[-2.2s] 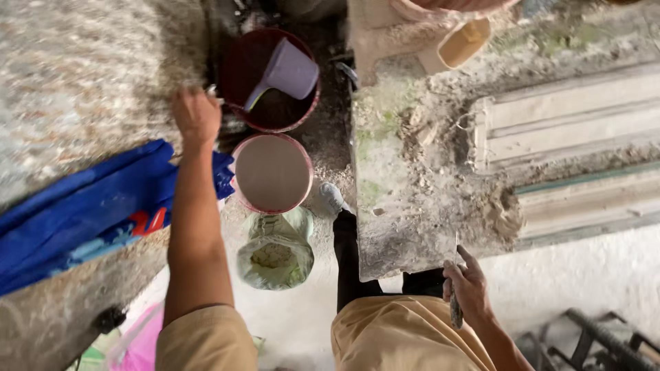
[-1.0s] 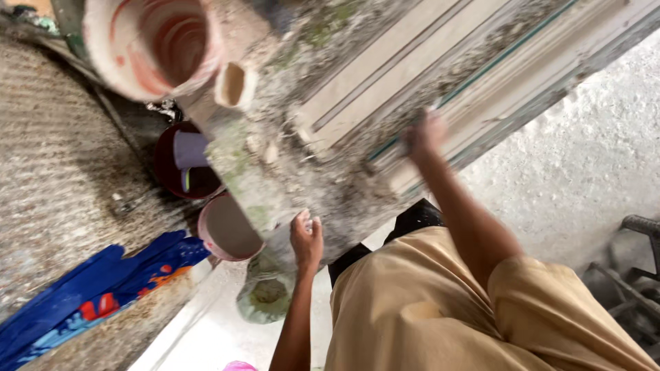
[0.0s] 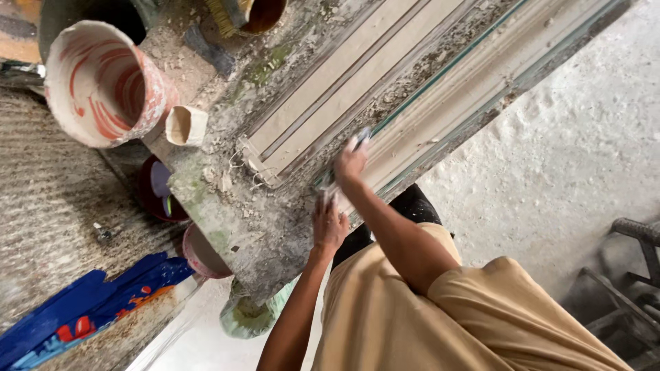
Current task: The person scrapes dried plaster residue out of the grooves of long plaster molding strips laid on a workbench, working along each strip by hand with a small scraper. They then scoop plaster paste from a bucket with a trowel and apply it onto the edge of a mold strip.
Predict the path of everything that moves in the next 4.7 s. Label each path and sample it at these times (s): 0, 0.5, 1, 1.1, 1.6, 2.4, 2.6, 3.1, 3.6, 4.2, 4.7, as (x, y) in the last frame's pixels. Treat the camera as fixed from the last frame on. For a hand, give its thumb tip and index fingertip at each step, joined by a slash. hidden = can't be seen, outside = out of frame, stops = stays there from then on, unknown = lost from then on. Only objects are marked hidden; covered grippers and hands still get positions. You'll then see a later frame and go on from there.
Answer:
small metal scraper: (349, 157) outside (461, 74) (451, 72) outside outside outside outside outside outside outside
left hand: (348, 211)/(336, 189) (429, 136)/(394, 105) (444, 132)/(401, 106) (444, 132)/(403, 105) (518, 67)/(479, 30) (611, 2)/outside outside outside outside outside outside
right hand: (350, 138)/(363, 131) outside (469, 39)/(479, 41) (455, 55)/(460, 53) outside outside outside outside outside outside outside

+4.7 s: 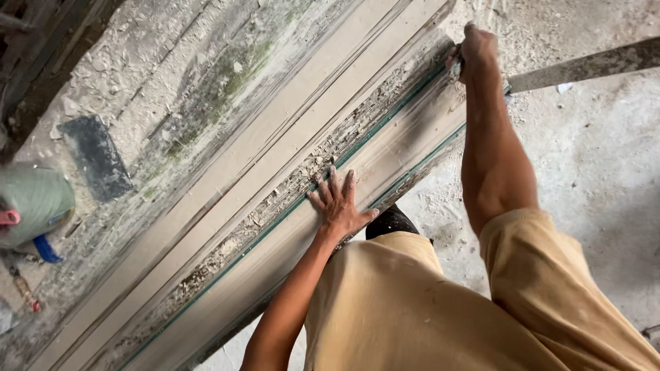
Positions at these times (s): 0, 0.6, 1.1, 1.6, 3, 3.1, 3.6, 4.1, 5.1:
small metal scraper: (459, 58) (512, 7) (515, 16) (517, 24) (295, 162) (262, 194) (287, 201) (321, 149) (239, 211)
left hand: (374, 213)/(349, 170) (372, 214)/(347, 175) (374, 209)/(349, 169) (373, 203)/(349, 166) (254, 242)/(220, 247) (229, 261)/(195, 274) (202, 280)/(177, 295) (210, 278)/(181, 291) (203, 279)/(172, 286)
right hand: (460, 2)/(455, 25) (503, 3)/(494, 6) outside (486, 38)/(472, 27) (298, 182)/(283, 181) (269, 214)/(252, 214) (283, 197)/(265, 194) (309, 165)/(313, 154) (233, 231)/(236, 221)

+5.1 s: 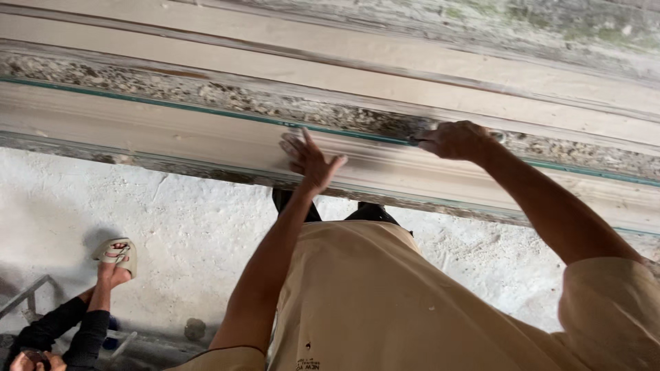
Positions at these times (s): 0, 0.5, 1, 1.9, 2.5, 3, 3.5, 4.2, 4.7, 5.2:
small metal scraper: (443, 139) (241, 100) (398, 132) (103, 92) (276, 117) (131, 88) (144, 90) (53, 74) (128, 94) (147, 87)
left hand: (352, 151)/(297, 121) (234, 137)/(181, 119) (217, 134)/(158, 108) (155, 143)/(148, 125) (122, 123)/(49, 89) (115, 118)/(50, 84) (111, 127)/(75, 94) (45, 120)/(1, 88) (28, 115)/outside (27, 127)/outside
right hand: (418, 146)/(414, 139) (226, 114)/(233, 104) (374, 137)/(374, 129) (68, 90)/(85, 85) (250, 122)/(261, 114) (101, 94)/(115, 87) (117, 98)/(136, 91) (28, 81)/(45, 80) (111, 93)/(122, 89) (130, 86)/(135, 75)

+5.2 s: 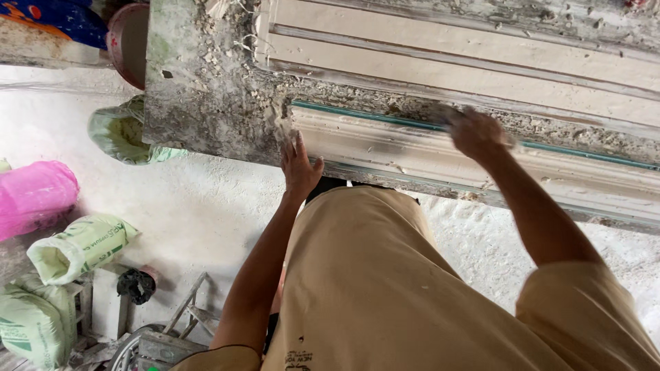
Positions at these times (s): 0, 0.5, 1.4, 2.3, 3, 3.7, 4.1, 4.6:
small metal scraper: (462, 124) (320, 163) (379, 102) (392, 186) (341, 173) (322, 155) (326, 152) (309, 149)
left hand: (323, 155)/(296, 126) (282, 162)/(282, 167) (257, 150)/(259, 155) (281, 146)/(280, 144) (295, 151)/(296, 142) (290, 147)/(295, 129) stops
right hand: (444, 122)/(440, 109) (313, 162)/(311, 152) (363, 100)/(363, 86) (380, 184)/(385, 180) (336, 182)/(333, 166) (313, 162)/(317, 152) (316, 159)/(322, 151) (312, 156)/(314, 146)

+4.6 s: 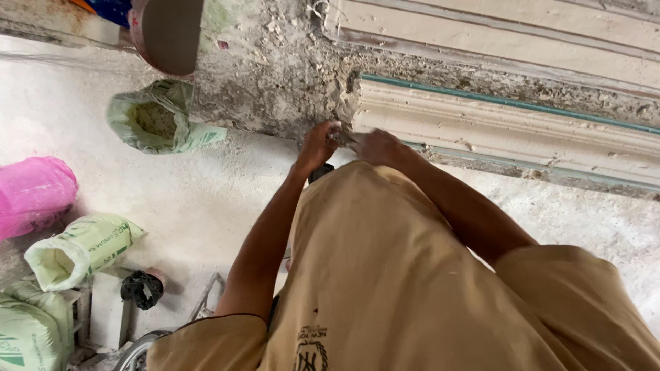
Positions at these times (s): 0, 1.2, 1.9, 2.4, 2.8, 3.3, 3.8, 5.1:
small metal scraper: (353, 140) (445, 156) (375, 169) (432, 151) (429, 151) (466, 157) (424, 156) (531, 172)
left hand: (338, 136)/(342, 116) (358, 148)/(365, 136) (312, 134)/(303, 132) (308, 125)/(309, 115) (319, 123)/(321, 109) (341, 120)/(341, 102) (365, 129)/(374, 95) (486, 155)/(487, 105)
right hand: (358, 148)/(357, 138) (436, 156)/(435, 150) (397, 147)/(387, 148) (461, 135)/(445, 133) (466, 135)/(460, 141) (494, 144)/(484, 142) (471, 137)/(471, 138) (577, 158)/(571, 156)

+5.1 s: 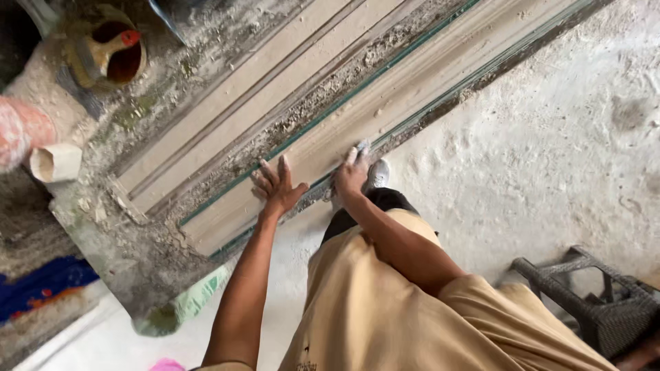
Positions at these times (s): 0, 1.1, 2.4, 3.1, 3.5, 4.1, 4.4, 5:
small metal scraper: (351, 165) outside outside outside outside outside outside outside
left hand: (316, 179)/(282, 147) (437, 101)/(401, 54) outside outside outside outside outside outside
right hand: (367, 127)/(374, 122) outside outside outside outside outside outside outside

